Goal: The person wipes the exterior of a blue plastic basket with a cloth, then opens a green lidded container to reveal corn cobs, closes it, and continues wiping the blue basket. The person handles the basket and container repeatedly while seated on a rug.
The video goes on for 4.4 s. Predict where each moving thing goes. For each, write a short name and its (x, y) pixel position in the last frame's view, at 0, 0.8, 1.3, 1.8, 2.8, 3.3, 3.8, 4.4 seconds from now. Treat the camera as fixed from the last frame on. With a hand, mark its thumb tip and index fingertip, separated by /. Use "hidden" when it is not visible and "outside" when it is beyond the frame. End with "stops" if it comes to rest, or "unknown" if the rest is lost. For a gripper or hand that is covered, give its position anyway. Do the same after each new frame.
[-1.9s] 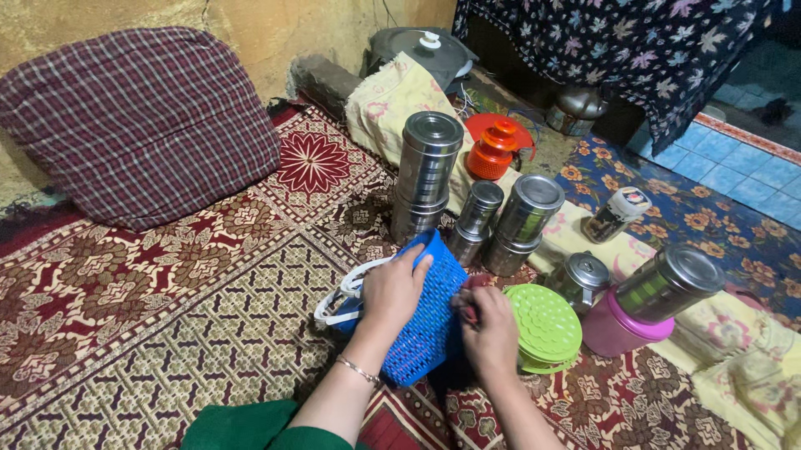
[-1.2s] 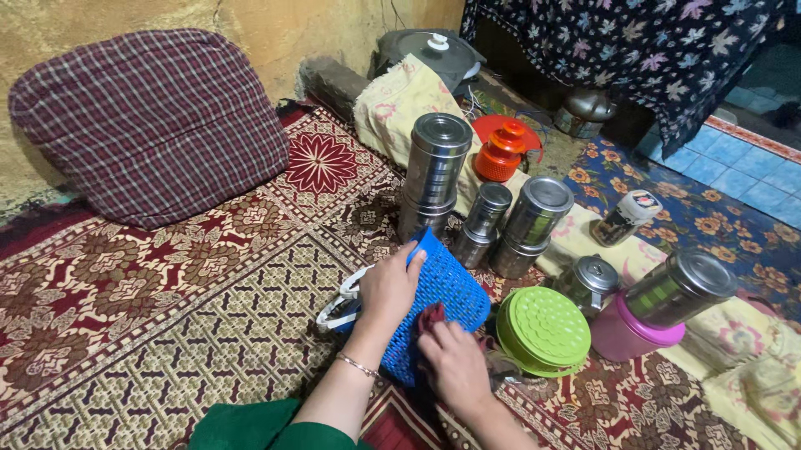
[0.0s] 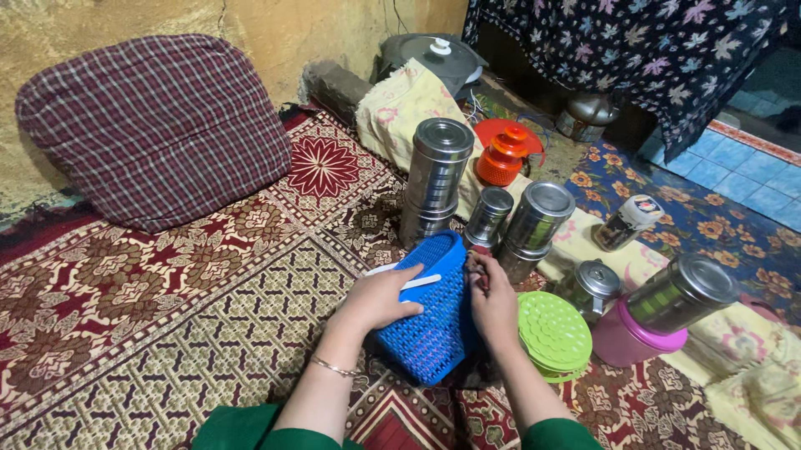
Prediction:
blue plastic basket with white handles: (425, 315) (410, 328) (408, 328) (407, 331) (415, 332) (415, 330) stops
dark red striped cloth: (481, 270) (449, 275) (449, 283) (437, 299) (466, 271) (454, 273) (448, 318) (470, 303)
left hand: (420, 311)/(420, 265) (409, 294)/(400, 283) (409, 291)/(401, 283) (407, 283)/(406, 275) (416, 286)/(412, 279) (418, 287)/(412, 283) (421, 291)/(411, 279) (421, 296)/(409, 283)
right hand: (473, 274)/(477, 257) (444, 307)/(442, 283) (432, 318)/(427, 282) (421, 334)/(408, 294) (453, 297)/(445, 264) (440, 292)/(441, 275) (442, 347)/(436, 329) (464, 315)/(468, 301)

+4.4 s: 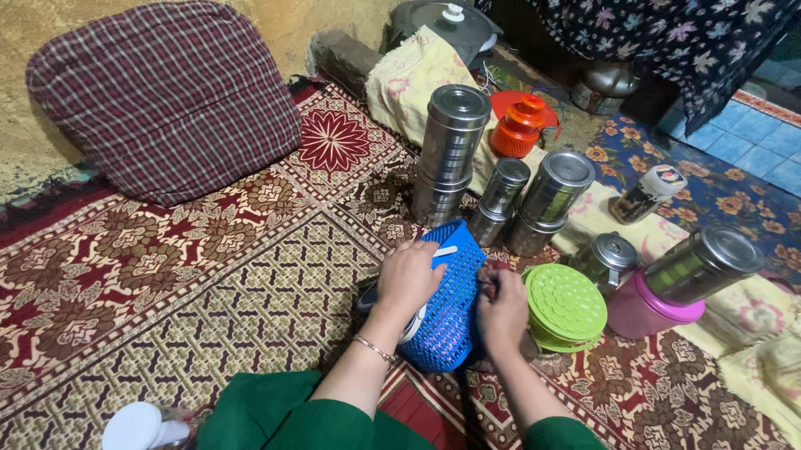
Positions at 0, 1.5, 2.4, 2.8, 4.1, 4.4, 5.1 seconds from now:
blue plastic basket with white handles: (441, 300) (437, 305) (437, 305) (439, 304) (451, 260) (459, 260) (443, 273)
dark red striped cloth: (492, 278) (479, 301) (473, 312) (473, 284) (479, 323) (483, 325) (579, 339)
left hand: (443, 268)/(431, 255) (445, 268)/(433, 259) (442, 271)/(433, 259) (445, 269)/(435, 257) (474, 274)/(469, 276) (480, 295)/(478, 294) (528, 307)/(527, 287)
right hand: (486, 289)/(490, 275) (472, 323)/(474, 307) (471, 339)/(473, 320) (468, 306)/(469, 292) (477, 331)/(480, 310) (479, 323)/(479, 308) (655, 311)/(649, 299)

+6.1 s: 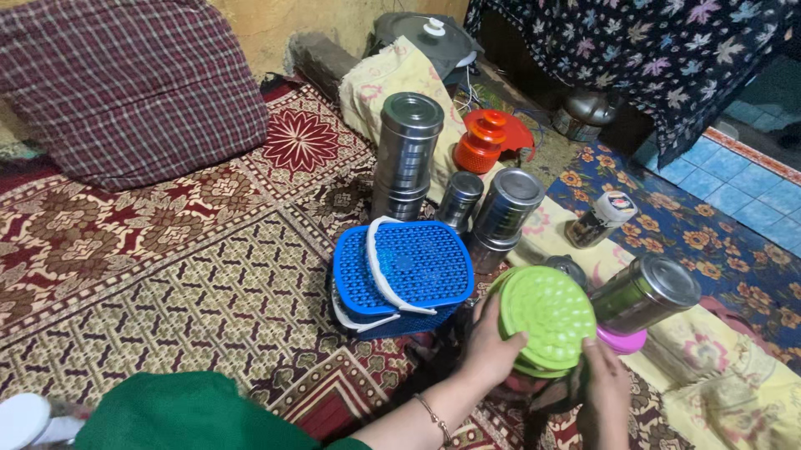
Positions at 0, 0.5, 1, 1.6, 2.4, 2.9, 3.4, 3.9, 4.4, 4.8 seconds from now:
dark red striped cloth: (526, 387) (443, 351) (448, 348) (459, 315) (441, 321) (431, 326) (460, 322) (436, 352) stops
round green plastic basket: (533, 340) (441, 270) (448, 276) (429, 272) (421, 273) (419, 273) (428, 270) (421, 271) stops
round green patterned lid: (548, 316) (446, 244) (451, 250) (431, 241) (419, 238) (414, 238) (422, 234) (413, 238) stops
left hand: (522, 336)/(498, 288) (441, 261)/(401, 205) (432, 261)/(411, 213) (414, 255)/(385, 202) (431, 292)/(409, 226) (425, 296)/(409, 226) (441, 289)/(403, 219) (432, 293)/(378, 212) (427, 292)/(383, 211) (428, 291)/(388, 213)
right hand: (589, 343)/(575, 345) (496, 287)/(490, 280) (518, 281)/(510, 276) (509, 231)/(520, 218) (439, 263)/(429, 242) (425, 259)/(416, 233) (497, 243)/(494, 239) (409, 203)/(412, 200) (402, 207)/(409, 204) (403, 207)/(410, 204)

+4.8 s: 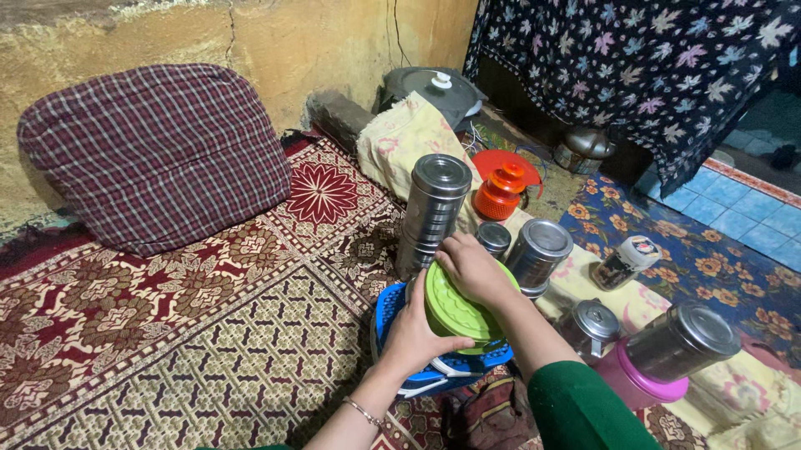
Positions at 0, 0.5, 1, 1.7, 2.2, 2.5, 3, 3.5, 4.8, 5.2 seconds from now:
round green plastic basket: (464, 325) (466, 328) (464, 326) (452, 307) (478, 318) (472, 317) (470, 313) (475, 314) (472, 303) (470, 307)
round green patterned lid: (469, 299) (472, 306) (471, 294) (500, 302) (564, 357) (569, 391) (569, 391) (569, 391) (536, 432) (541, 309)
pair of orange corn cobs: hidden hidden hidden (466, 314) (466, 314) (474, 306) (471, 302) (554, 261) (472, 313) (472, 313)
left hand: (471, 344)/(423, 265) (468, 354)/(426, 263) (464, 348)/(424, 269) (466, 351)/(427, 268) (468, 364)/(433, 275) (467, 363)/(433, 277) (461, 358)/(427, 273) (462, 362)/(428, 275) (456, 337)/(429, 288) (444, 328)/(428, 281)
right hand: (437, 257)/(442, 252) (433, 261)/(438, 252) (420, 262)/(429, 260) (466, 236)/(469, 234) (590, 318)/(590, 334) (494, 328)/(496, 292) (471, 342)/(487, 279) (546, 304)/(554, 259) (547, 410)/(554, 386) (536, 337)/(545, 304)

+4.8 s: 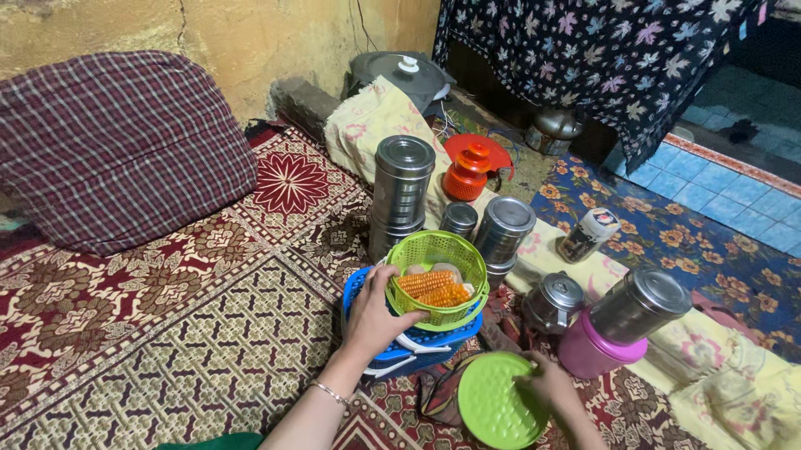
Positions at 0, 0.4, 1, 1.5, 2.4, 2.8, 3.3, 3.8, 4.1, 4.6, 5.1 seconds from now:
dark red striped cloth: (447, 387) (447, 387) (447, 387) (447, 387) (447, 387) (447, 387) (447, 387) (447, 387) (447, 387) (474, 391) (514, 378)
round green plastic basket: (437, 281) (432, 286) (425, 300) (425, 301) (428, 295) (428, 295) (435, 294) (507, 326) (517, 345) (534, 320) (534, 331)
round green patterned lid: (503, 399) (484, 274) (414, 273) (423, 271) (432, 265) (432, 266) (437, 265) (516, 308) (529, 326) (543, 308) (540, 318)
left hand: (423, 315)/(395, 270) (410, 306)/(393, 263) (388, 273)/(381, 249) (408, 281)/(401, 247) (412, 274)/(392, 249) (410, 276)/(391, 251) (410, 276)/(395, 256) (471, 312)/(461, 300) (496, 315)/(484, 307) (494, 305)/(493, 301) (496, 312)/(494, 308)
right hand: (518, 380)/(524, 357) (497, 308)/(504, 277) (424, 312)/(425, 272) (426, 312)/(438, 266) (445, 324)/(448, 271) (447, 322)/(444, 272) (486, 292)/(491, 271) (552, 311)/(562, 284) (569, 320)/(558, 295) (511, 359)/(515, 333) (561, 348)/(567, 336)

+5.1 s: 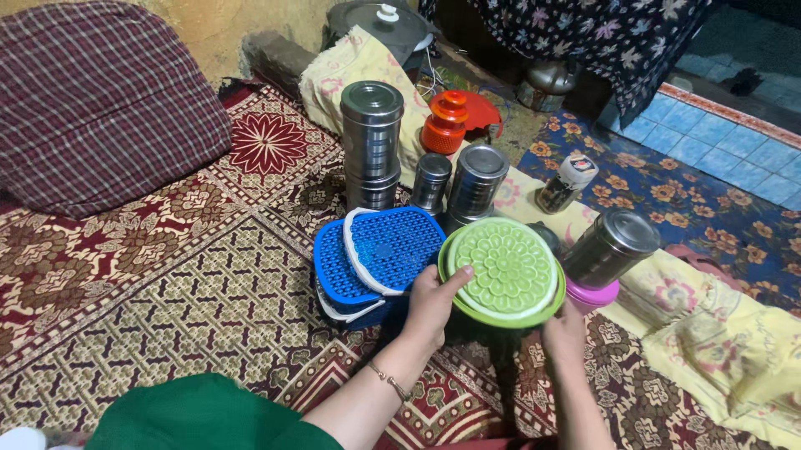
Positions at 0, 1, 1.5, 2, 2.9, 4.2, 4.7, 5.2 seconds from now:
blue plastic basket with white handles: (376, 266) (376, 266) (376, 266) (366, 269) (366, 277) (361, 278) (362, 280) (367, 275)
dark red striped cloth: (494, 335) (611, 219) (541, 252) (422, 266) (412, 262) (395, 272) (412, 294) (396, 287)
round green plastic basket: (501, 283) (514, 315) (493, 322) (480, 324) stops
round green patterned lid: (502, 267) (518, 297) (494, 307) (484, 299) stops
left hand: (469, 268)/(469, 265) (489, 296)/(486, 298) (471, 326)/(460, 310) (383, 291)/(375, 257) (361, 263)/(338, 238) (354, 258)/(346, 245) stops
right hand: (542, 306)/(548, 295) (660, 208)/(678, 210) (583, 230)/(595, 230) (436, 261)/(439, 235) (407, 275)/(394, 248) (392, 264)/(387, 243) (414, 263)/(425, 250) (382, 301)/(366, 276)

